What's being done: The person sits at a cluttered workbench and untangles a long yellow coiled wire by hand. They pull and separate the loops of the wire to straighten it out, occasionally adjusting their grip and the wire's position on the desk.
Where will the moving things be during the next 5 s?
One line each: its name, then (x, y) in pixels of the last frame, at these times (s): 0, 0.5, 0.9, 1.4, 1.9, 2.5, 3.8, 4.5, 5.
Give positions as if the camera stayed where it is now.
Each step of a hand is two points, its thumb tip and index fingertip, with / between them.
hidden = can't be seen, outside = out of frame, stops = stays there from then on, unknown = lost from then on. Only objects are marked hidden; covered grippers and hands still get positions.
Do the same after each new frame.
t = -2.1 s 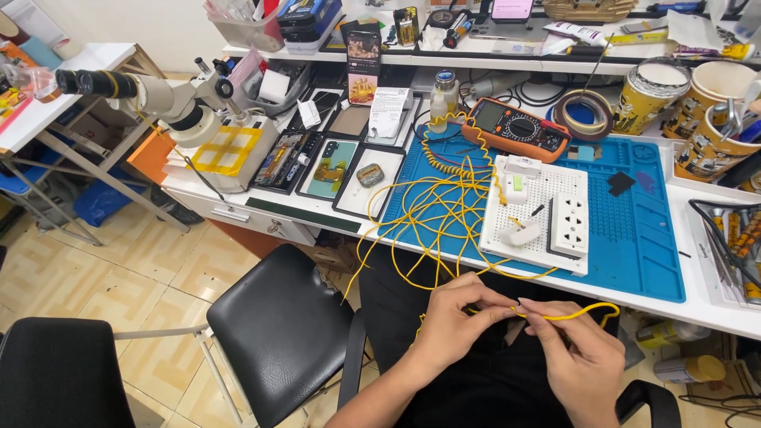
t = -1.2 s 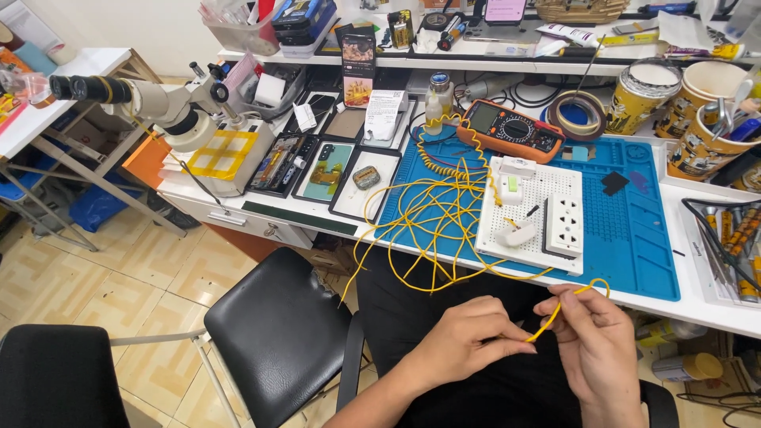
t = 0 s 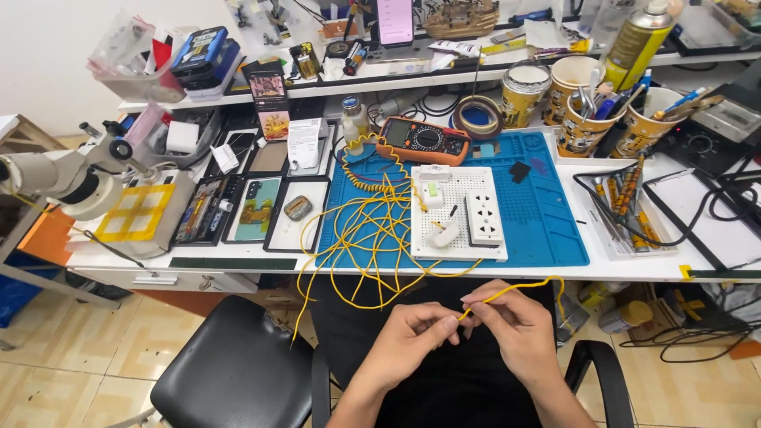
long yellow wire: (467, 311) (470, 303) (460, 315) (464, 318) (467, 317) (468, 287) (456, 291) (461, 294) (471, 297)
left hand: (456, 320)/(467, 325) (457, 316)/(463, 310) (453, 331)/(468, 326) (451, 317)/(453, 309) (457, 319)/(450, 319) (452, 288)/(456, 279) (444, 301)/(447, 294) (451, 301)/(453, 294) (452, 303)/(448, 296)
right hand: (474, 305)/(466, 303) (487, 285)/(483, 294) (469, 308)/(466, 311) (477, 307)/(476, 319) (481, 304)/(477, 317) (485, 285)/(484, 295) (474, 274)/(474, 276) (463, 288)/(453, 278) (467, 289)/(455, 286)

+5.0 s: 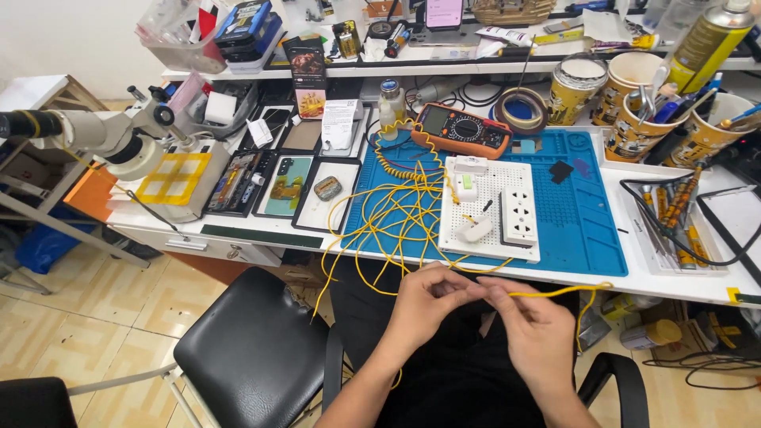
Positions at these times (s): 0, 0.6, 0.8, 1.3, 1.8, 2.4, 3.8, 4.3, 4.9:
long yellow wire: (499, 294) (523, 301) (523, 299) (518, 304) (500, 283) (506, 291) (507, 291) (497, 279) (483, 289)
left hand: (478, 297)/(475, 290) (503, 324)/(507, 313) (506, 328)/(511, 311) (501, 321)/(501, 313) (484, 291)/(483, 284) (493, 308)/(494, 303) (493, 306)/(501, 297) (468, 285)/(485, 271) (471, 296)/(481, 291)
right hand: (497, 285)/(484, 280) (536, 258)/(519, 267) (543, 256)/(526, 267) (566, 253)/(545, 254) (529, 263)/(513, 271) (528, 270)/(517, 285) (534, 268)/(525, 275) (513, 273)/(506, 295) (492, 280)/(485, 279)

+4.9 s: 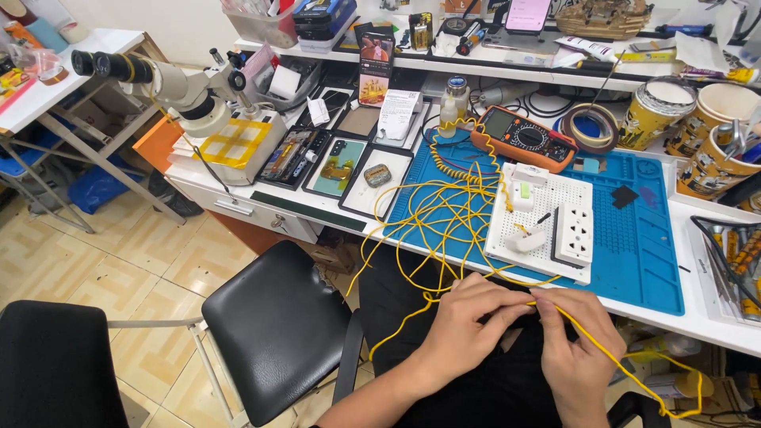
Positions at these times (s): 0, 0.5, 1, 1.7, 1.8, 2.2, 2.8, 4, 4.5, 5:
long yellow wire: (535, 303) (544, 308) (527, 293) (533, 286) (538, 291) (524, 292) (546, 312) hidden hidden hidden
left hand: (522, 308)/(533, 305) (514, 317)/(532, 311) (506, 282)/(514, 275) (519, 281)/(529, 277) (525, 290)/(533, 284) (515, 287)/(515, 285) (532, 326)/(542, 318) unknown
right hand: (546, 296)/(539, 293) (566, 293)/(556, 305) (556, 300)/(536, 315) (544, 291)/(539, 300) (554, 291)/(549, 298) (536, 305)/(531, 303) (556, 298)/(553, 301) unknown

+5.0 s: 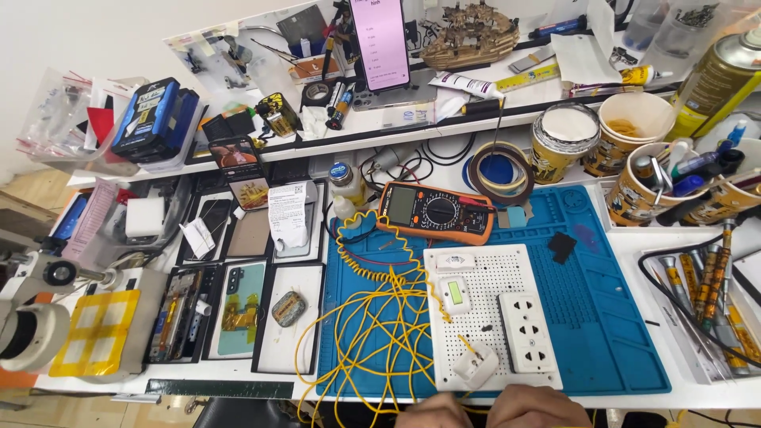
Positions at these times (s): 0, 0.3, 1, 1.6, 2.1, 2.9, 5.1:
long yellow wire: hidden outside outside outside outside outside (488, 414)
right hand: (506, 415)/outside outside outside outside outside outside (385, 59)/(386, 13)

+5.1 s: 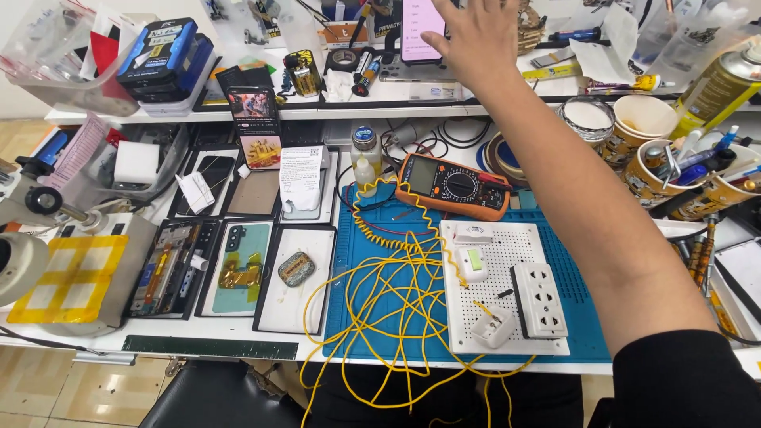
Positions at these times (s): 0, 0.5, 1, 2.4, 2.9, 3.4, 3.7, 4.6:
long yellow wire: (485, 383) (485, 383) (485, 383) (484, 351) (499, 349) (482, 356) (469, 365) (482, 349)
right hand: (426, 29)/outside (426, 34)/outside (456, 139)/(472, 133) (549, 419)/(531, 417) (567, 415)/(549, 414) (539, 424)/(526, 418) outside outside/(512, 411)

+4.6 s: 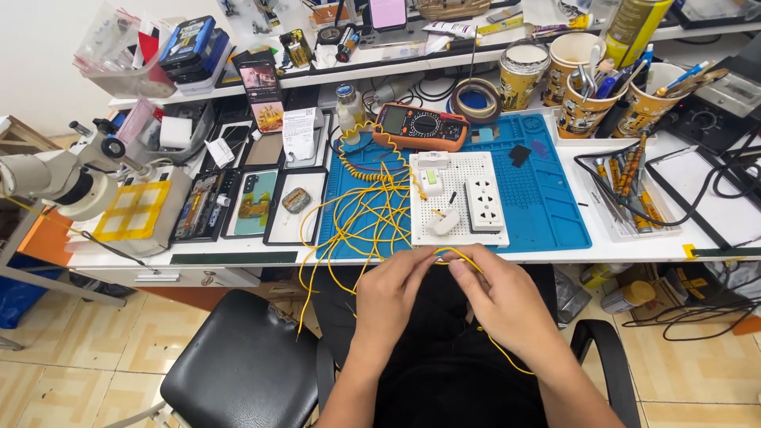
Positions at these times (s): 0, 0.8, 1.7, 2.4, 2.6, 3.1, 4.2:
long yellow wire: (447, 248) (453, 260) (440, 269) (434, 274) (447, 263) (460, 277) (451, 261)
left hand: (429, 262)/(432, 249) (437, 279)/(443, 284) (423, 278)/(436, 262) (410, 260)/(425, 247) (413, 266)/(425, 255) (449, 279)/(460, 271) (427, 263)/(433, 255)
right hand: (458, 266)/(446, 259) (477, 252)/(466, 267) (461, 276)/(451, 278) (455, 299)/(455, 322) (476, 281)/(473, 306) (465, 284)/(460, 297) (465, 281)/(460, 277)

